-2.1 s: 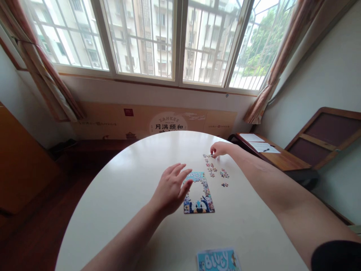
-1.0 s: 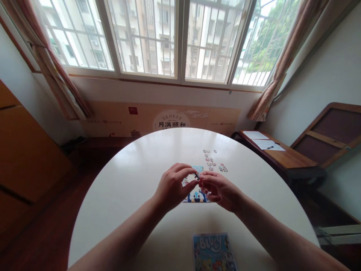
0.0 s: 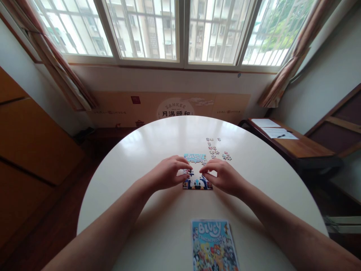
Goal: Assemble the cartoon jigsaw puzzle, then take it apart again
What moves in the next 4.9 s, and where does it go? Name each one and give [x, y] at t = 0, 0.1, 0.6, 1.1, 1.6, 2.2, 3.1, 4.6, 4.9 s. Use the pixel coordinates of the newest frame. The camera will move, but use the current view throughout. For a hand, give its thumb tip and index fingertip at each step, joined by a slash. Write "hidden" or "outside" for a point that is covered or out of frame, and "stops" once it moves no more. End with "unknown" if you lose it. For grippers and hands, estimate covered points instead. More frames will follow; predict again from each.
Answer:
left hand: [188, 177]/[194, 172] [188, 177]/[194, 173] [189, 178]/[195, 175] [190, 180]/[195, 176] [189, 181]/[194, 173] [188, 178]/[192, 175] [188, 177]/[192, 175] [195, 173]/[193, 159] [194, 171]/[191, 157]
right hand: [205, 175]/[200, 176] [204, 176]/[199, 177] [204, 178]/[198, 180] [204, 181]/[199, 182] [203, 183]/[196, 185] [198, 186]/[188, 187] [221, 156]/[212, 155] [239, 151]/[229, 147] [247, 145]/[240, 135]

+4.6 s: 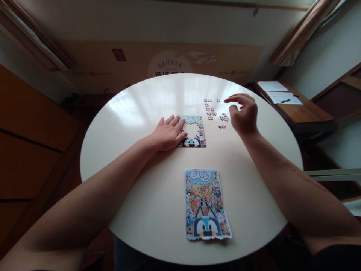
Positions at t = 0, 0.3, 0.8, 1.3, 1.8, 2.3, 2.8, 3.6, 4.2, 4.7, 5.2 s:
small blue patterned jigsaw piece: [218, 100] [218, 100] [218, 100] [218, 100] [218, 100] [218, 100] [218, 100] [216, 100] [220, 107] [231, 111] [232, 116]
left hand: [187, 133]/[185, 120] [186, 131]/[183, 119] [164, 104]/[172, 105] [162, 103]/[170, 115] [161, 106]/[167, 121] stops
right hand: [235, 108]/[224, 104] [245, 101]/[239, 89] [246, 102]/[246, 93] [239, 101]/[233, 98] [229, 109]/[224, 108] [226, 112]/[223, 108] [232, 108]/[227, 103] [213, 99]/[216, 97] [217, 105]/[219, 105] [228, 112]/[230, 110] [228, 106]/[230, 107]

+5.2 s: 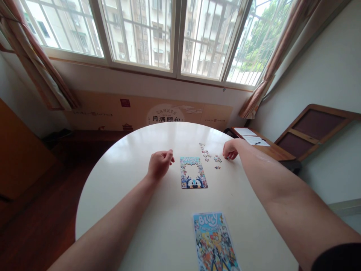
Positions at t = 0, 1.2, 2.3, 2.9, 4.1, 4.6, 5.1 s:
small blue patterned jigsaw piece: [225, 157] [197, 169] [196, 171] [194, 177] [195, 176] hidden hidden
left hand: [172, 151]/[174, 162] [193, 170]/[193, 170] [193, 171]/[193, 173] [186, 178]/[188, 165] [187, 172]/[185, 160] [190, 176]/[186, 161] [190, 175]/[185, 162]
right hand: [220, 149]/[222, 149] [199, 167]/[197, 167] [200, 176]/[195, 174] [197, 179]/[193, 180] [211, 167]/[201, 170] [205, 180]/[197, 183] [217, 161]/[208, 159]

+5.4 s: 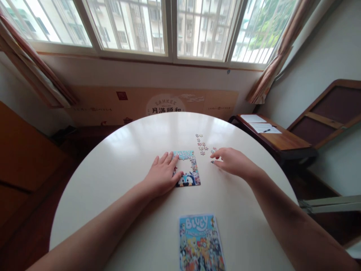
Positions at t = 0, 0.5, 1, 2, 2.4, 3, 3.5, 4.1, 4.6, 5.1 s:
left hand: [182, 171]/[178, 156] [173, 151]/[176, 144] [160, 145]/[170, 143] [161, 145]/[169, 145] stops
right hand: [217, 161]/[212, 159] [218, 163]/[214, 163] [216, 165]/[215, 166] [220, 153]/[218, 150] [227, 148]/[219, 139] [224, 144]/[217, 139] [224, 144]/[217, 139] [224, 146]/[219, 141] [217, 153]/[219, 153] [218, 160]/[223, 161]

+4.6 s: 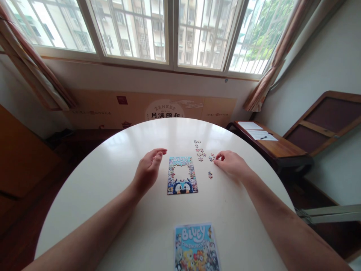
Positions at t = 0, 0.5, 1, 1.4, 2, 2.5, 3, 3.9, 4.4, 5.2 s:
small multicolored jigsaw piece: [215, 160] [216, 167] [203, 165] [190, 181] [188, 174] [186, 177] [184, 172] [182, 180] [181, 180] hidden
left hand: [161, 153]/[167, 153] [163, 154]/[169, 153] [183, 168]/[185, 169] [191, 181]/[190, 183] [187, 178]/[186, 177] [186, 180]/[183, 182] [183, 175]/[183, 180] [178, 180]/[175, 165] [178, 180]/[174, 165] [173, 178]/[183, 180]
right hand: [215, 160]/[217, 161] [217, 168]/[221, 169] [202, 168]/[207, 167] [190, 186]/[193, 187] [188, 177]/[189, 170] [188, 174]/[186, 166] [189, 177]/[185, 175] [186, 179]/[182, 183] [188, 180]/[183, 183] [226, 149]/[223, 143]

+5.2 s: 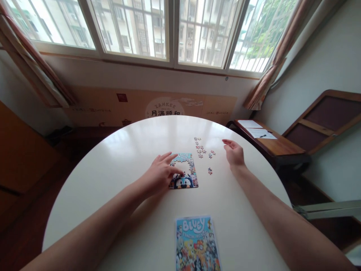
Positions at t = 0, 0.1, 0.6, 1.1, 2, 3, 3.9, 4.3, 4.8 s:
small multicolored jigsaw piece: [210, 156] [210, 156] [210, 154] [209, 160] [211, 171] [187, 172] [185, 173] stops
left hand: [173, 173]/[183, 175] [172, 172]/[184, 174] [170, 163]/[180, 165] [171, 161]/[177, 160] [173, 162]/[179, 160] [183, 172]/[188, 170] [185, 175]/[187, 175] [182, 174]/[185, 169] [180, 177]/[183, 176]
right hand: [225, 145]/[222, 140] [223, 147]/[220, 141] [215, 155]/[209, 153] [212, 159]/[212, 160] [215, 172]/[216, 172] [191, 174]/[191, 173] [188, 173]/[188, 172] [190, 175]/[186, 176] [190, 174]/[187, 177]

